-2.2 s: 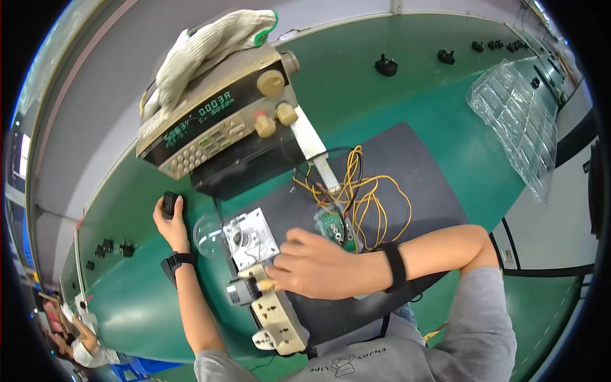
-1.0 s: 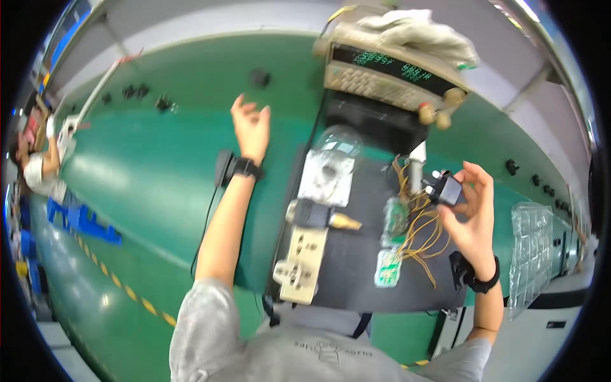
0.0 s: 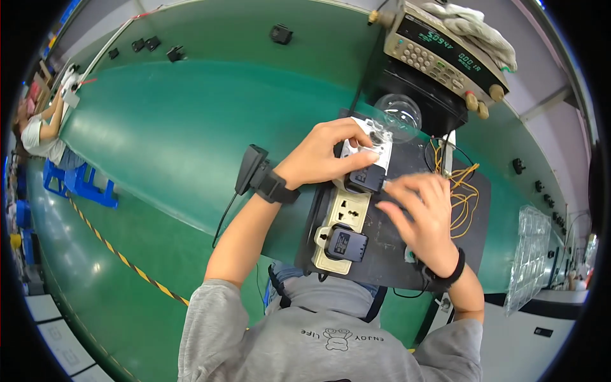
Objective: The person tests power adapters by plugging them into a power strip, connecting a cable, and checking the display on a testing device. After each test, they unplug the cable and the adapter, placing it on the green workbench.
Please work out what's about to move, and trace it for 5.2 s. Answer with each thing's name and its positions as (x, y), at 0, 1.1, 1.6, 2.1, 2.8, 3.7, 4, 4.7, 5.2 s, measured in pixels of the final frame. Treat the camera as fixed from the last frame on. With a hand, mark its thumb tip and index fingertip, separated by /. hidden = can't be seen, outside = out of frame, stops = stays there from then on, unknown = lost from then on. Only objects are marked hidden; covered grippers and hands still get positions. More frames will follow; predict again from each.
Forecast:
black power adapter: (365, 177) (312, 98) (299, 61) (250, 26) stops
black power adapter: (346, 244) (346, 244) (346, 244) (346, 244) (346, 244) (346, 244) (347, 237) (322, 141) (281, 65)
black power adapter: (518, 165) (518, 165) (518, 165) (497, 153) (461, 190) (357, 166) stops
black test cable with yellow USB plug: (390, 189) (369, 250) (370, 247) (370, 247) (370, 247) (370, 247) (363, 247) (380, 210) (389, 185)
left hand: (368, 161)/(368, 144) (329, 103)/(309, 87) (309, 67)/(296, 49) (302, 62)/(277, 39) (308, 82)/(300, 71) (325, 103)/(322, 88) (336, 241)/(341, 198) (310, 167)/(296, 122) (278, 63)/(263, 60)
right hand: (385, 212)/(389, 191) (373, 257)/(375, 249) (484, 171)/(501, 156) (494, 159)/(504, 152) (456, 211)/(450, 162) (356, 198)/(369, 140) (373, 264)/(372, 247) unknown

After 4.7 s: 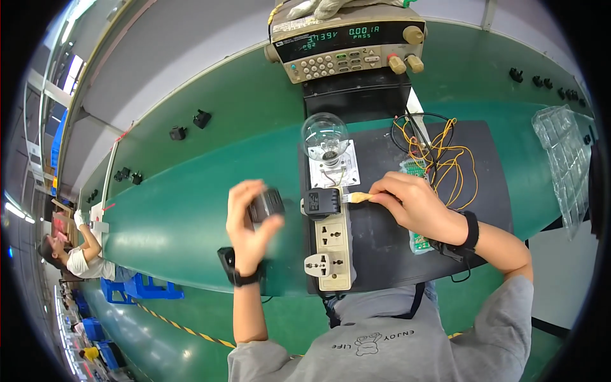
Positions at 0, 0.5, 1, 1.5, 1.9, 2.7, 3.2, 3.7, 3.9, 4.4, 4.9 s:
black power adapter: (265, 206) (231, 143) (239, 130) (237, 124) (230, 130) (207, 142) stops
black power adapter: (322, 202) (322, 202) (322, 202) (322, 202) (322, 202) (322, 202) (322, 202) (311, 207) (311, 208) (319, 204) (264, 161)
black power adapter: (516, 74) (516, 74) (516, 74) (513, 76) (489, 74) (367, 227) (313, 279) (321, 268) stops
black test cable with yellow USB plug: (359, 227) (360, 200) (354, 199) (354, 199) (354, 199) (354, 199) (354, 199) (345, 206) (338, 202) (373, 233) (364, 264)
left hand: (285, 219)/(259, 189) (235, 137)/(226, 138) (243, 130)/(225, 125) (239, 124)/(225, 118) (214, 127)/(200, 132) (254, 149)/(230, 149) (245, 153)/(227, 150) (318, 214)/(313, 188) (328, 223)/(321, 192) (336, 218)/(327, 183) (283, 156)/(264, 144)

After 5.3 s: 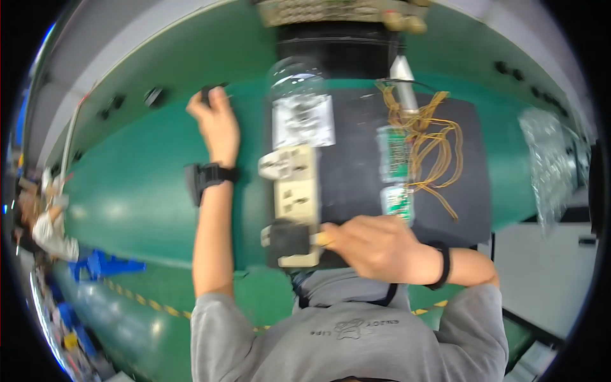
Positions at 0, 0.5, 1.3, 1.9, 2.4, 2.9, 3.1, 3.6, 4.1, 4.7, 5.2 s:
black power adapter: (212, 95) (220, 69) (213, 50) (111, 95) stops
black power adapter: (501, 67) (501, 67) (464, 51) (431, 107) (274, 169) (274, 170) (280, 165) stops
black test cable with yellow USB plug: (323, 239) (320, 239) (320, 239) (320, 239) (320, 239) (320, 239) (320, 241) (327, 219) (321, 240) (314, 239) (310, 242)
left hand: (214, 91)/(200, 94) (216, 78)/(198, 70) (200, 82)/(175, 79) (206, 90)/(181, 95) (221, 105)/(199, 103) (243, 155)/(229, 130) (303, 261)/(294, 221) (296, 252)/(292, 217) (300, 256)/(295, 221) (302, 252)/(293, 219) (310, 250)/(291, 222)
right hand: (335, 247)/(328, 231) (457, 101)/(465, 83) (460, 57)/(466, 47) (442, 132)/(436, 70) (301, 176)/(272, 148) (307, 208)/(293, 171) (338, 247)/(327, 232) (346, 221)/(341, 209) (337, 244)/(332, 233) (334, 242)/(324, 230) (337, 247)/(321, 230)

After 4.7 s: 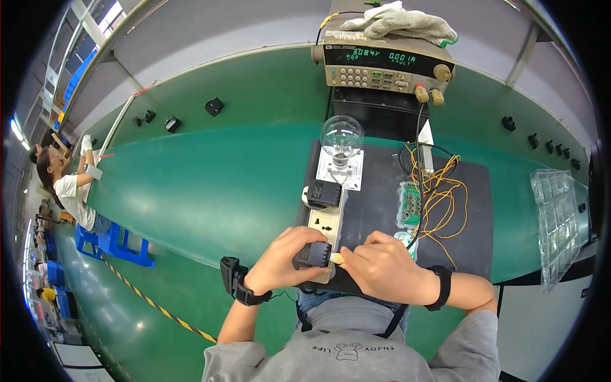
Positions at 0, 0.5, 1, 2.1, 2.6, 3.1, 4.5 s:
black power adapter: (313, 254) (306, 260) (302, 263) (257, 125) (255, 108) (236, 107) (236, 107)
black power adapter: (509, 123) (509, 123) (509, 123) (509, 123) (509, 123) (509, 123) (474, 121)
black test cable with yellow USB plug: (337, 258) (334, 260) (344, 260) (351, 199) (353, 198) (352, 197) (350, 202)
left hand: (323, 271)/(324, 240) (330, 271)/(320, 243) (329, 276)/(316, 244) (275, 120)/(251, 113) (262, 115)/(242, 114) (267, 119)/(254, 114) (267, 126)/(251, 118)
right hand: (352, 265)/(346, 253) (354, 270)/(344, 254) (364, 269)/(365, 263) (359, 209)/(363, 205) (363, 207)/(367, 204) (354, 209)/(361, 201) (476, 129)/(480, 105)

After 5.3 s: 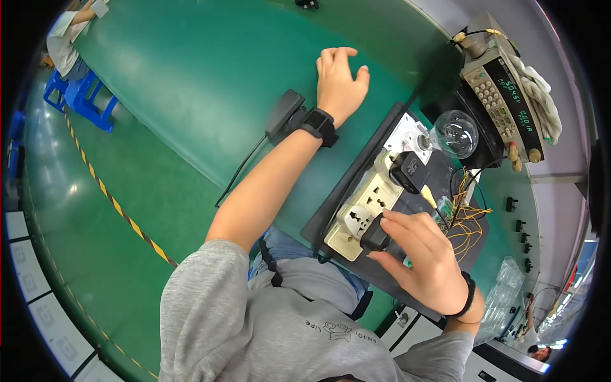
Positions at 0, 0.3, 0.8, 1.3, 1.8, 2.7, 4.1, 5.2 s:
black power adapter: (409, 172) (409, 172) (413, 169) (411, 169) (376, 75) outside stops
black power adapter: (376, 234) (366, 226) (379, 231) (379, 231) (379, 231) (379, 231) (379, 231) (388, 234)
black power adapter: (511, 203) (511, 203) (511, 203) (511, 203) (511, 203) (508, 203) (411, 168) (411, 168)
black test cable with yellow USB plug: (429, 197) (429, 197) (419, 216) (385, 247) (389, 247) (389, 247) (418, 228) (430, 193)
left hand: (363, 70)/(352, 55) (401, 95)/(397, 85) (396, 187)/(415, 162) (394, 185)/(415, 162) (380, 103)/(386, 62) (375, 49)/(354, 17) (389, 90)/(390, 84) (333, 234)/(354, 203)
right hand: (380, 259)/(387, 225) (366, 247)/(369, 210) (416, 225)/(429, 215) (380, 260)/(394, 245) (453, 217)/(468, 203) (504, 212)/(530, 196) (414, 238)/(419, 228) (488, 189)/(493, 187)

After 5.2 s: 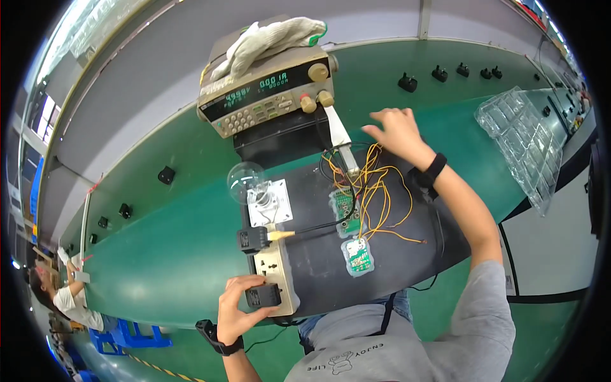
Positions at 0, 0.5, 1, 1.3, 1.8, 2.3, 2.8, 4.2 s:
black power adapter: (263, 295) (198, 200) (168, 178) stops
black power adapter: (253, 239) (253, 239) (253, 239) (253, 239) (253, 239) (258, 239) (252, 241) (201, 162)
black power adapter: (408, 83) (403, 89) (351, 142) (270, 284) (259, 298) (265, 296) stops
black power adapter: (439, 74) (439, 74) (439, 74) (439, 74) (439, 74) (439, 74) (439, 74) (399, 86)
black test cable with yellow USB plug: (280, 235) (280, 235) (280, 235) (280, 235) (280, 235) (297, 230) (323, 282) (309, 291)
left hand: (275, 308)/(261, 285) (209, 196)/(192, 196) (207, 183)/(190, 180) (217, 192)/(204, 188) (215, 192)/(203, 188) (262, 243)/(259, 215) (259, 252)/(254, 227) (210, 173)/(190, 173)
right hand: (367, 130)/(374, 119) (403, 96)/(410, 85) (364, 158)/(361, 107) (307, 290)/(272, 265) (289, 302)/(251, 284) (298, 248)/(288, 227) (316, 290)/(312, 284) (397, 95)/(401, 78)

